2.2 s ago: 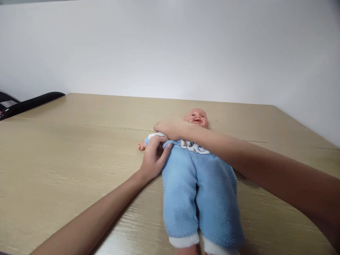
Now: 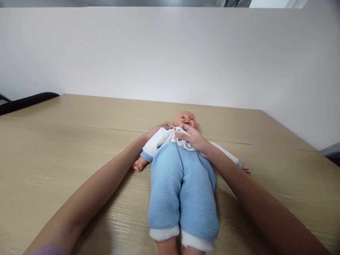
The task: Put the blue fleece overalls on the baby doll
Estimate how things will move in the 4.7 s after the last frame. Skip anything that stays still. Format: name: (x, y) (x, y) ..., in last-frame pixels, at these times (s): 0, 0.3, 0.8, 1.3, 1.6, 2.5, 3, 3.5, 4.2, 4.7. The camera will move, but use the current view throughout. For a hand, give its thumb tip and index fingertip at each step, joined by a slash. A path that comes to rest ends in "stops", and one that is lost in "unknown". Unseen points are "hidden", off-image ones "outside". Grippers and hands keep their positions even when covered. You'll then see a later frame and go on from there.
right hand: (174, 133)/(178, 133) (175, 131)/(179, 134) (185, 140)/(190, 142) (185, 140)/(187, 141) (185, 140)/(189, 142) (233, 174)/(232, 159) (227, 142)/(233, 142) (214, 149)/(209, 150) unknown

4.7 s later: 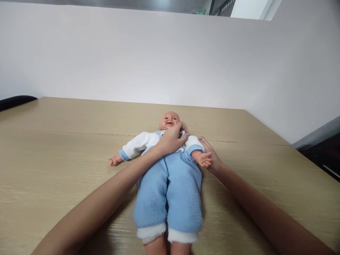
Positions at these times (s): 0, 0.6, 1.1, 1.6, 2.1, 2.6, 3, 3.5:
left hand: (189, 134)/(188, 133) (186, 134)/(186, 132) (187, 135)/(188, 134) (186, 133)/(185, 130) (152, 148)/(149, 151) (147, 148)/(148, 148) (181, 144)/(184, 141) (197, 151)/(201, 142)

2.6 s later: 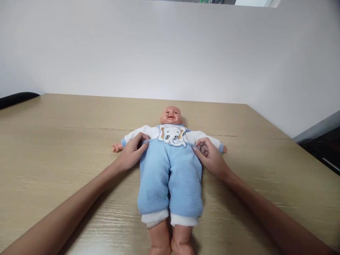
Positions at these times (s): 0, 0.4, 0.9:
left hand: (148, 142)/(150, 142) (181, 137)/(184, 134) (197, 144)/(201, 136)
right hand: (194, 148)/(197, 147) (211, 154)/(212, 138) (219, 149)/(220, 134)

